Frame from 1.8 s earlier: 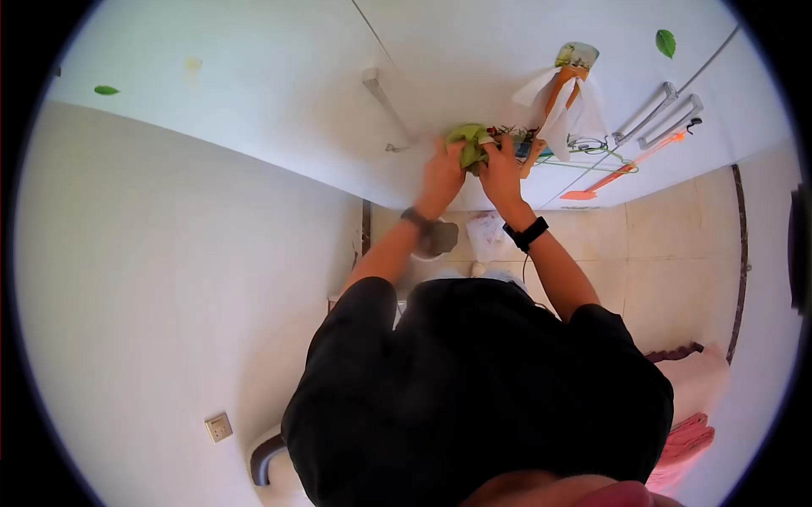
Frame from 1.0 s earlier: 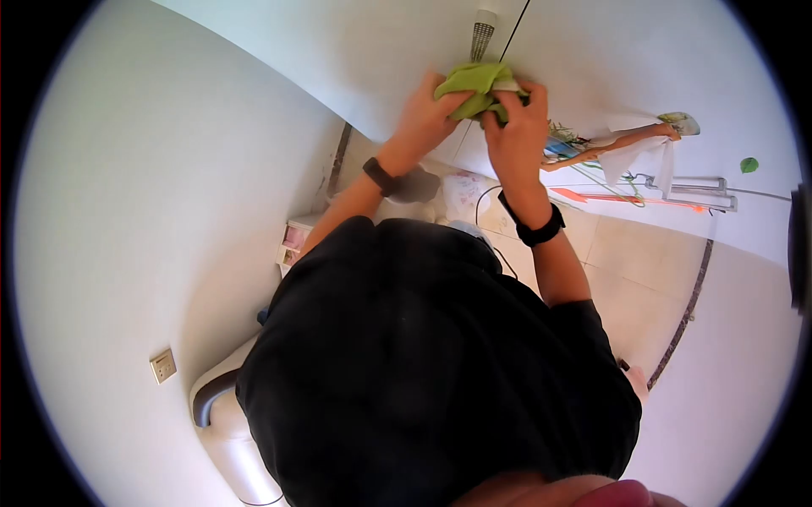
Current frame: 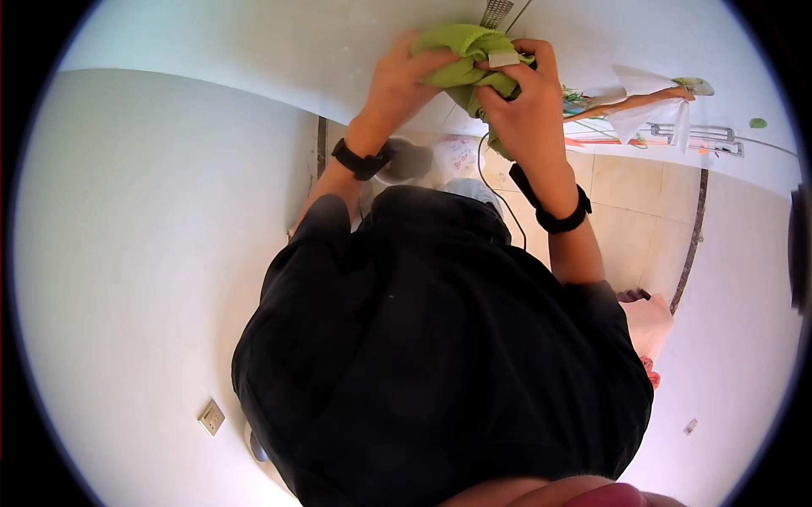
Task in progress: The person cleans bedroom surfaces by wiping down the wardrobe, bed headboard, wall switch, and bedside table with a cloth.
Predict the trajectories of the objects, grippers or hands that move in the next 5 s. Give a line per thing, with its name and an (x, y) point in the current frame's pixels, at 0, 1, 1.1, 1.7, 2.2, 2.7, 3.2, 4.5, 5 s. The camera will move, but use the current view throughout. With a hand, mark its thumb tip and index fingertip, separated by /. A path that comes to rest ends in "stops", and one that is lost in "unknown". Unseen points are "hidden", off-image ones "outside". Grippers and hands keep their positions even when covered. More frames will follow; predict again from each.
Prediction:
green cleaning cloth: (469, 63) (655, 147) (705, 164) (749, 178) (743, 169) (748, 179) (746, 174) (774, 176) (702, 155)
left hand: (452, 76)/(456, 54) (629, 143)/(649, 134) (686, 162)/(703, 157) (741, 186)/(753, 189) (731, 171)/(750, 176) (741, 186)/(753, 185) (737, 178)/(752, 184) (767, 187)/(783, 196) (689, 165)/(709, 162)
right hand: (488, 85)/(484, 63) (664, 174)/(679, 159) (707, 187)/(721, 178) (741, 188)/(753, 182) (741, 179)/(750, 173) (743, 183)/(753, 178) (743, 185)/(751, 178) (760, 183)/(773, 178) (697, 165)/(709, 157)

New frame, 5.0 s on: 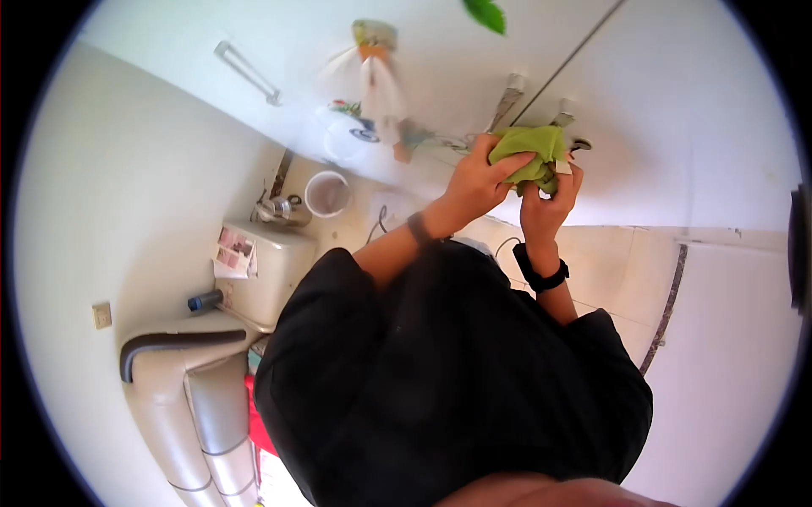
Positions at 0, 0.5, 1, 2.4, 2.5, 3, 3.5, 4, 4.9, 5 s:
green cleaning cloth: (530, 153) (441, 201) (283, 259) (151, 368) (152, 374) (142, 398) (149, 369) (137, 399) (163, 369) (170, 366)
left hand: (511, 171)/(531, 154) (433, 217)/(435, 189) (287, 281)/(262, 255) (160, 374)/(145, 373) (160, 379)/(146, 379) (151, 402)/(139, 404) (157, 379)/(142, 375) (146, 406)/(133, 405) (170, 377)/(160, 376) (176, 375)/(166, 373)
right hand: (535, 174)/(547, 156) (447, 216)/(452, 194) (295, 263)/(293, 245) (158, 367)/(147, 360) (158, 373)/(147, 367) (148, 398)/(136, 394) (159, 370)/(149, 361) (144, 397)/(133, 395) (171, 371)/(161, 361) (179, 368)/(170, 358)

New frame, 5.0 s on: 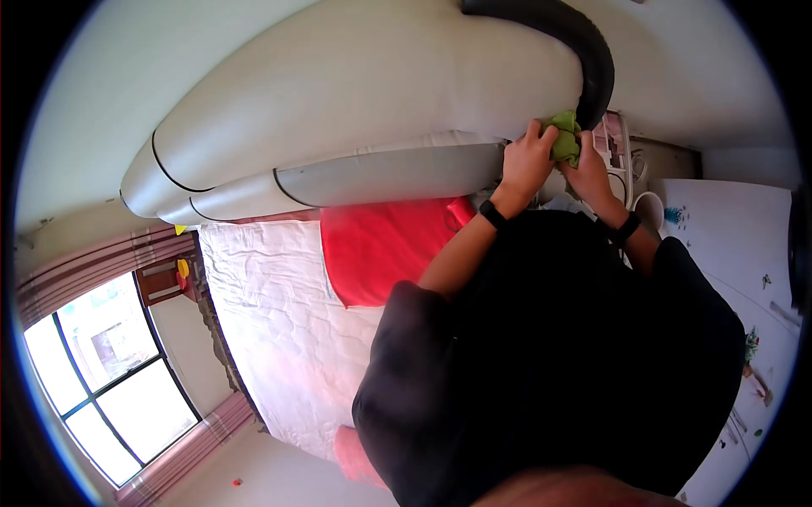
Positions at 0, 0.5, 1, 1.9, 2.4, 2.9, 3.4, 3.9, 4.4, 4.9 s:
green cleaning cloth: (562, 137) (463, 149) (412, 157) (553, 143) (597, 92) (590, 131) (674, 50) hidden outside hidden
left hand: (549, 154)/(552, 132) (455, 163)/(450, 140) (410, 168)/(399, 147) (535, 164)/(544, 132) (581, 107)/(595, 79) (579, 146)/(586, 121) (657, 68)/(670, 34) unknown
right hand: (559, 157)/(574, 136) (477, 164)/(474, 142) (424, 170)/(420, 148) (562, 168)/(567, 134) (597, 117)/(613, 88) (598, 154)/(602, 126) (679, 77)/(690, 46) unknown

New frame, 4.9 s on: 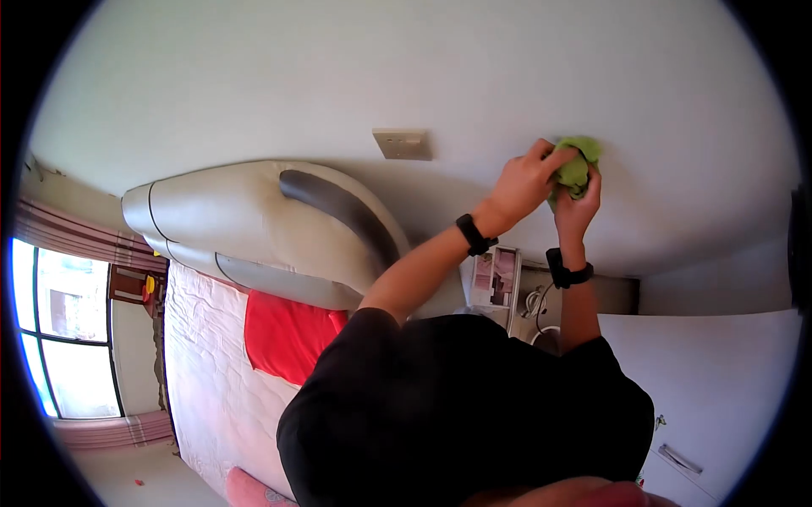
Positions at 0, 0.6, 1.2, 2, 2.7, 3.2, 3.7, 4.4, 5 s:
green cleaning cloth: (574, 165) (512, 96) (510, 184) (536, 181) (447, 320) (437, 303) (441, 319) (440, 316) (502, 337)
left hand: (553, 173)/(570, 151) (485, 112)/(495, 78) (495, 197)/(500, 177) (515, 182)/(523, 167) (440, 329)/(441, 315) (429, 311)/(432, 299) (436, 327)/(437, 315) (436, 325)/(435, 315) (494, 342)/(497, 331)
right hand: (561, 176)/(580, 159) (515, 113)/(526, 78) (508, 195)/(521, 179) (525, 179)/(542, 168) (450, 332)/(453, 319) (438, 315)/(443, 304) (440, 330)/(447, 319) (441, 327)/(445, 316) (498, 345)/(507, 337)

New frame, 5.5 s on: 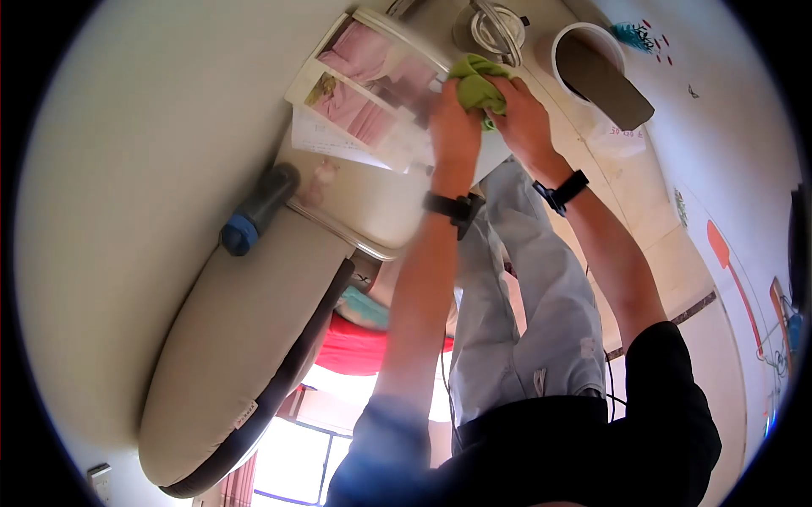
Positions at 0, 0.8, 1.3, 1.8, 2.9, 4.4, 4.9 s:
green cleaning cloth: (478, 86) (550, 212) (593, 365) hidden hidden hidden hidden
left hand: (479, 109)/(458, 83) (542, 216)/(545, 193) (574, 380)/(600, 362) unknown
right hand: (490, 109)/(487, 78) (554, 223)/(561, 200) (587, 372)/(604, 348) unknown

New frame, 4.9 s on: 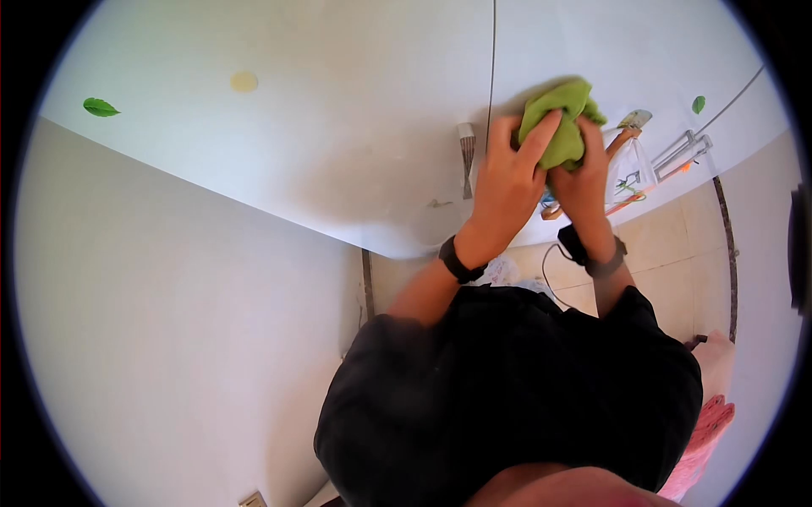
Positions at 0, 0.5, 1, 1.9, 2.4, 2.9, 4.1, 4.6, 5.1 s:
green cleaning cloth: (558, 122) (563, 148) (482, 168) (477, 166) (469, 212) (359, 210) (295, 188) (374, 218) (476, 215)
left hand: (539, 156)/(556, 115) (546, 176)/(559, 145) (472, 197)/(467, 166) (465, 192)/(460, 163) (455, 228)/(454, 208) (355, 227)/(338, 208) (294, 211)/(272, 195) (375, 232)/(361, 222) (473, 227)/(461, 213)
right hand: (548, 149)/(566, 112) (554, 173)/(570, 143) (484, 191)/(489, 152) (478, 187)/(486, 151) (471, 232)/(478, 205) (368, 227)/(357, 196) (316, 210)/(290, 180) (397, 234)/(376, 212) (488, 230)/(480, 207)

